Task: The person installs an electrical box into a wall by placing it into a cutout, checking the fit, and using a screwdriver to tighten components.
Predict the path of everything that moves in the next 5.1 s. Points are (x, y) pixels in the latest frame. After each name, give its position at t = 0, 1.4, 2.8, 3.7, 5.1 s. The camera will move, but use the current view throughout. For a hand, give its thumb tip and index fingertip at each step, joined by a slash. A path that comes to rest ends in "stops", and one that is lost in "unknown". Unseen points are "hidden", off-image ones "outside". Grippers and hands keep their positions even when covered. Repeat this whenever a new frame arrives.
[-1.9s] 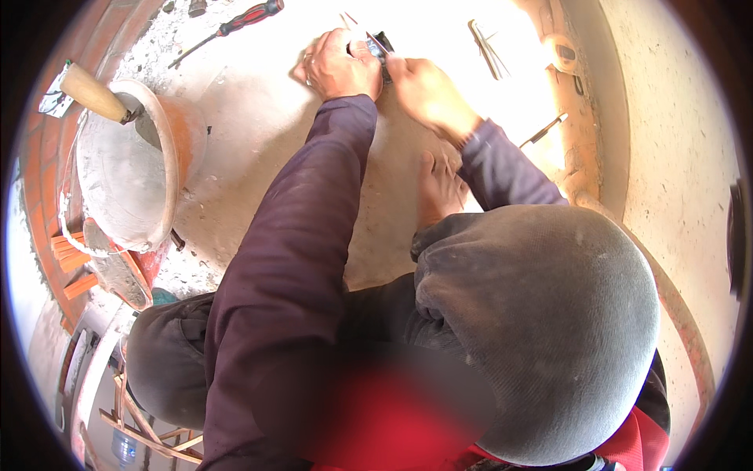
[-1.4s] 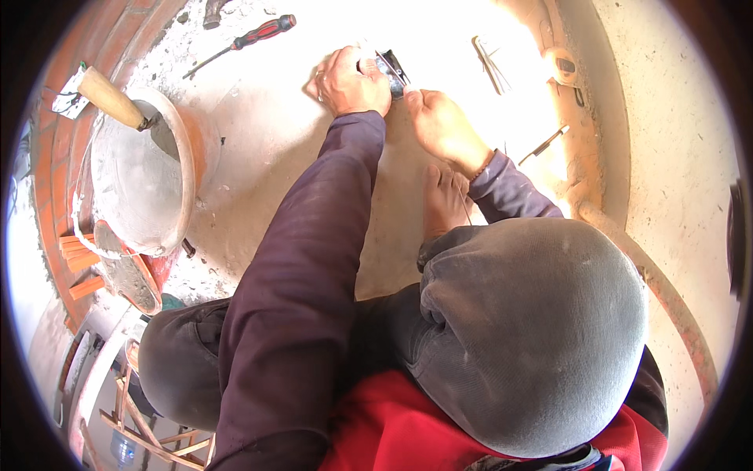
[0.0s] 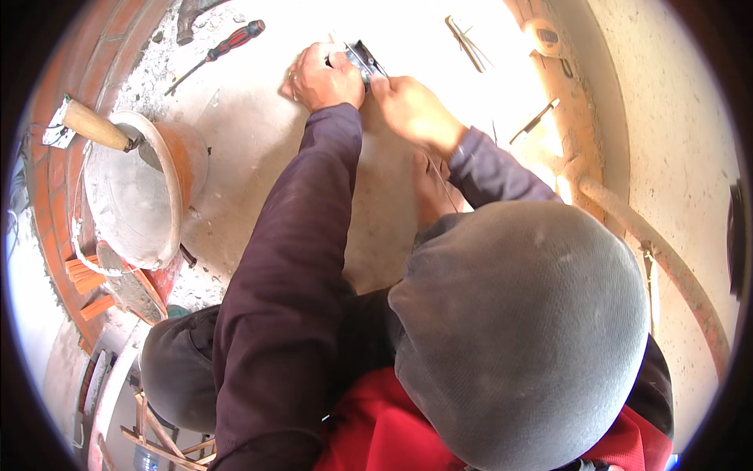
right hand: (375, 82)/(375, 95) (370, 83)/(372, 94) (387, 80)/(389, 108) (387, 81)/(395, 111) (392, 86)/(388, 105)

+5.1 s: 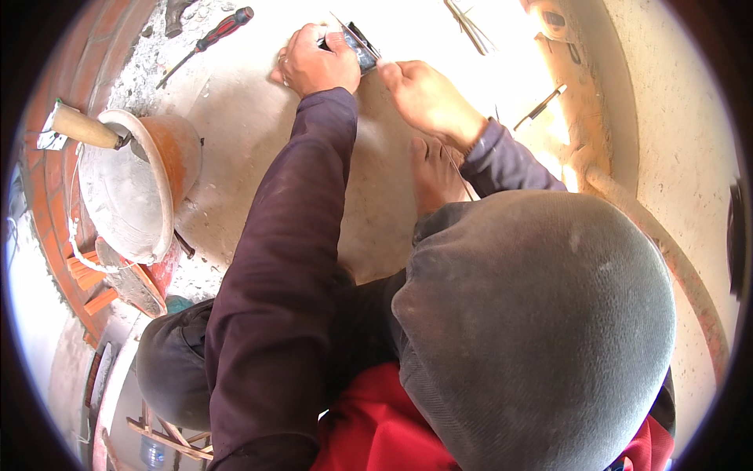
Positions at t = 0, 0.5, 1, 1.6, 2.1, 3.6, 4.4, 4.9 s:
black metal electrical box: (356, 46) (361, 41) (355, 43) (361, 39) (359, 38) (363, 34) (373, 35) (367, 40)
long thin flat strip: (418, 115) (411, 116) (421, 111) (454, 103) (437, 95) (436, 96) (447, 98) (441, 109)
left hand: (334, 37)/(328, 34) (333, 34)/(329, 32) (331, 32)/(328, 30) (337, 26)/(335, 25) (338, 24)/(333, 25) (340, 26)/(338, 25) stops
right hand: (387, 68)/(384, 88) (381, 68)/(381, 84) (383, 61)/(388, 87) (397, 48)/(407, 73) (382, 53)/(393, 75) (378, 47)/(392, 61) (385, 41)/(391, 60) (387, 37)/(389, 60)

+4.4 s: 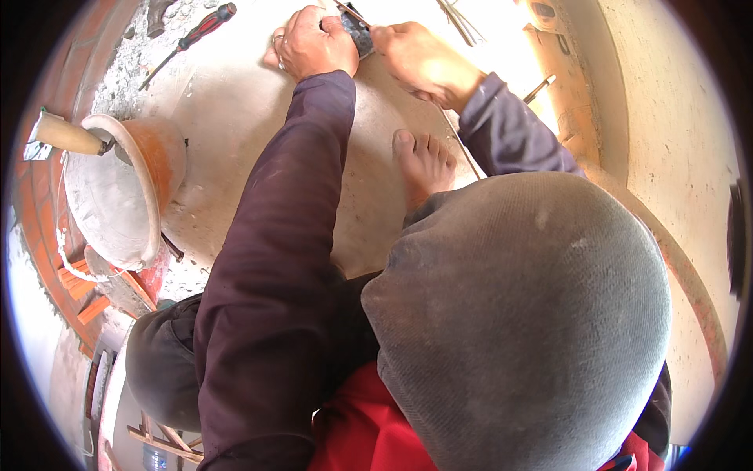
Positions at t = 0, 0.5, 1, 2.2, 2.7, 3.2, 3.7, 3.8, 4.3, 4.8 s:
long thin flat strip: (431, 91) (425, 102) (421, 96) (421, 90) (442, 107) (447, 96) (454, 90) (453, 87) (437, 74) (441, 72)
left hand: (326, 20)/(324, 19) (323, 20)/(319, 19) (333, 20)/(331, 19) (337, 17)/(337, 18) (339, 19)/(332, 15) (377, 47)/(331, 14) (368, 40)/(331, 3) (367, 40)/(327, 4) stops
right hand: (367, 36)/(373, 55) (368, 32)/(371, 55) (377, 53)/(380, 68) (383, 52)/(383, 60) (392, 44)/(399, 73) (399, 39)/(405, 63) (403, 35)/(404, 56) (402, 31)/(403, 52) (383, 23)/(396, 44) (381, 18)/(398, 41)

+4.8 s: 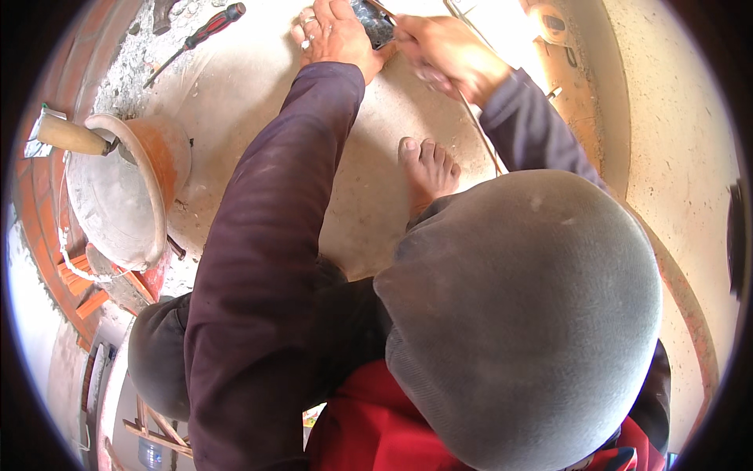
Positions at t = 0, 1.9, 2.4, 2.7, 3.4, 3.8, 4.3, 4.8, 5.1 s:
long thin flat strip: (452, 84) (440, 74) (441, 71) (444, 69) (441, 74) (458, 89) (446, 75) (438, 64) (442, 63)
right hand: (393, 25)/(410, 51) (393, 30)/(398, 52) (385, 27)/(389, 49) (385, 25)/(391, 46) (396, 27)/(398, 48) (402, 31)/(403, 58) (396, 23)/(395, 46) (391, 19)/(383, 40) (396, 18)/(391, 37)

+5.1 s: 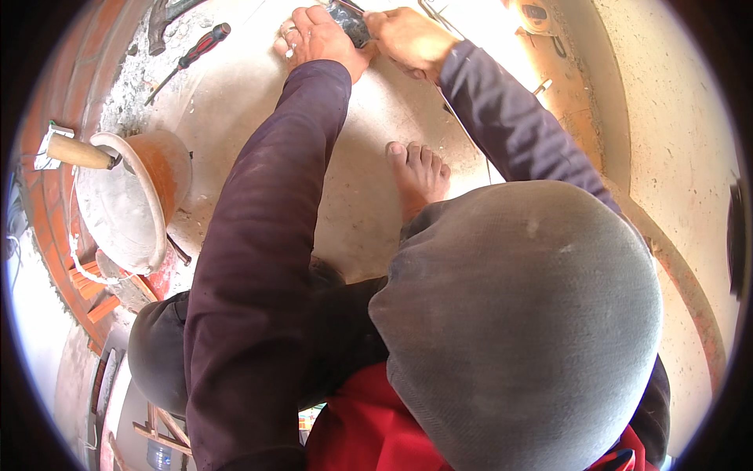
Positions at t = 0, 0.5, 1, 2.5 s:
black metal electrical box: (347, 22) (347, 23) (345, 24) (329, 9)
long thin flat strip: (420, 65) (438, 83) (427, 71) (542, 110)
left hand: (370, 43)/(311, 14) (366, 42)/(308, 17) (365, 42)/(304, 15) (361, 25)/(307, 4)
right hand: (369, 25)/(369, 45) (379, 39)/(377, 53) (368, 28)/(371, 47) (539, 106)/(536, 116)

